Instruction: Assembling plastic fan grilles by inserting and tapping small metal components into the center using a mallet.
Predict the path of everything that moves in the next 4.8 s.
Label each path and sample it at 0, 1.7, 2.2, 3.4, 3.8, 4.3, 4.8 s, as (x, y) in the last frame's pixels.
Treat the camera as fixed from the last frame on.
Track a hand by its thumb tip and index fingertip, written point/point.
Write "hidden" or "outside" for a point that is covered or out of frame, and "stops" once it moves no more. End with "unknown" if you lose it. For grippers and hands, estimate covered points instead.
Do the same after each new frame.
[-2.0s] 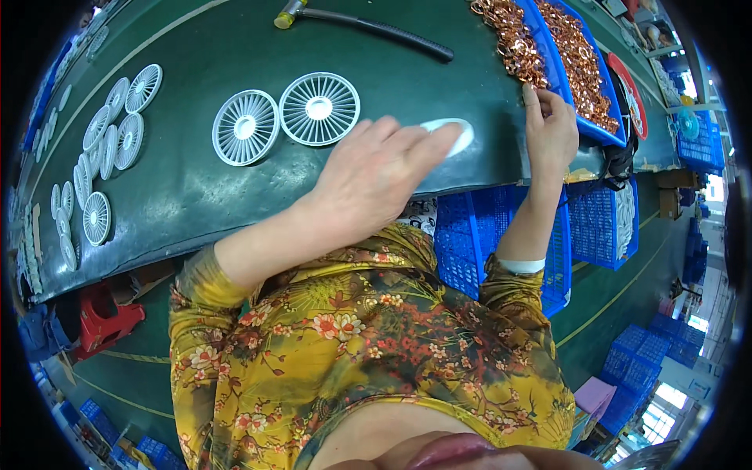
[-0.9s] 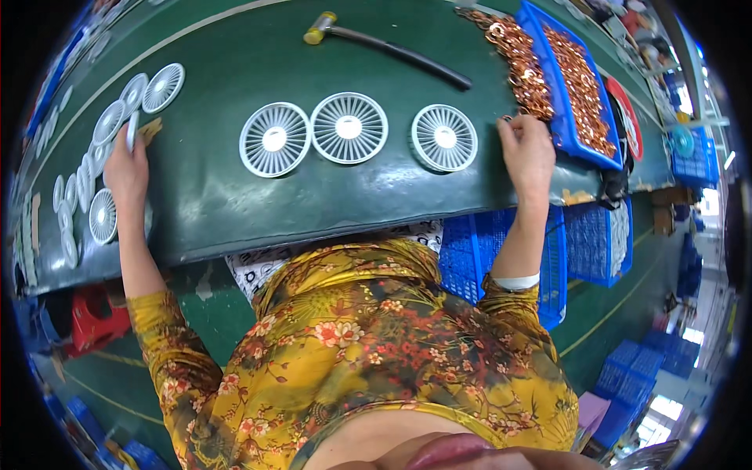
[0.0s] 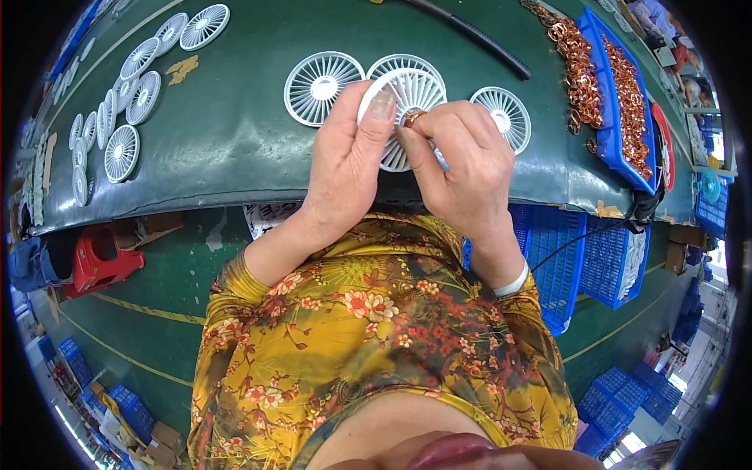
white round fan grille: (402, 119) (261, 79) stops
white round fan grille: (204, 27) (204, 27) (190, 42) (389, 115) (394, 143) (323, 96) (209, 99)
small copper ring: hidden (566, 102) (545, 102) (397, 114) (397, 145) (334, 98) hidden
left hand: (381, 100)/(401, 91) (231, 47)/(206, 34) (206, 21)/(175, 23) (370, 120)/(367, 91) (379, 145)/(388, 101) (316, 109)/(290, 60) (213, 97)/(184, 84)
right hand: (406, 136)/(420, 134) (563, 106)/(566, 107) (537, 112)/(545, 113) (390, 125)/(405, 119) (395, 163)/(401, 132) (520, 112)/(537, 87) (573, 111)/(576, 116)

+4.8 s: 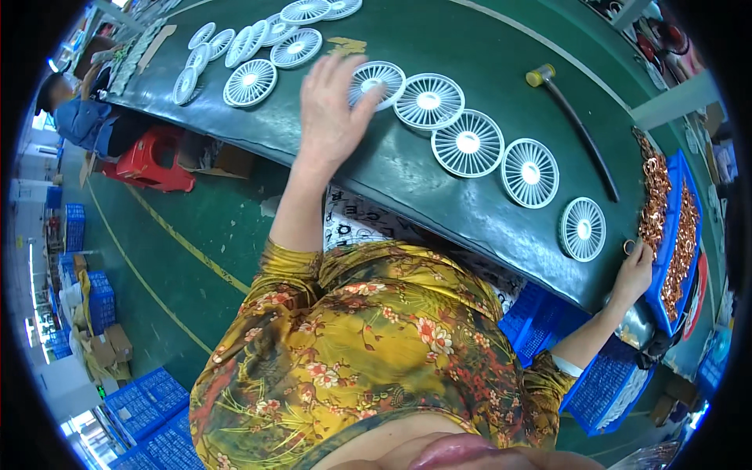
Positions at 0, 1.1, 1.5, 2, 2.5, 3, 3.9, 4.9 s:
white round fan grille: (250, 82) (275, 67) (468, 138) (506, 183) (506, 233) (350, 82) (326, 93) (326, 93)
white round fan grille: (296, 48) (296, 48) (296, 48) (296, 48) (296, 48) (296, 48) (284, 46) (307, 73)
small copper ring: (631, 247) (628, 239) (605, 225) (518, 190) (516, 237) (395, 93) hidden hidden
left hand: (375, 87)/(354, 59) (284, 76)/(269, 71) (431, 124)/(442, 111) (498, 174)/(503, 163) (509, 226)/(519, 194) (358, 86)/(334, 57) (294, 51)/(275, 37) (285, 81)/(291, 70)
right hand: (638, 240)/(637, 246) (622, 239)/(625, 242) (587, 229)/(600, 233) (508, 203)/(518, 196) (507, 250)/(519, 218) (633, 228)/(644, 230) (640, 220)/(642, 217) (619, 225)/(623, 226)

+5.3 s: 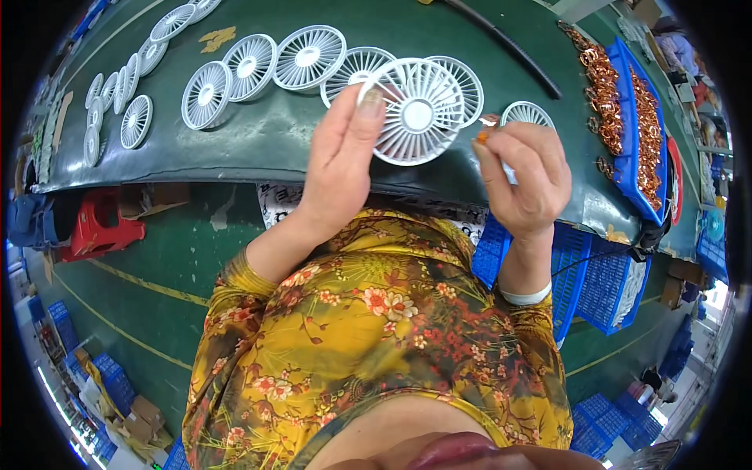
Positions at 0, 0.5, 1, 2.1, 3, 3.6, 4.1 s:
white round fan grille: (412, 112) (414, 115) (438, 173) (408, 150) (425, 145) (384, 82) (394, 71)
small copper ring: (486, 128) (422, 120) hidden (425, 154) (442, 155) (402, 98) (436, 86)
left hand: (369, 102)/(394, 95) (402, 138)/(387, 115) (439, 172)/(442, 129) (407, 149)/(409, 113) (430, 165)/(429, 111) (379, 83)/(378, 56) (367, 56)/(379, 53)
right hand: (478, 142)/(493, 137) (418, 139)/(426, 124) (431, 191)/(425, 157) (418, 166)/(423, 132) (439, 151)/(439, 109) (407, 107)/(412, 56) (420, 101)/(446, 89)

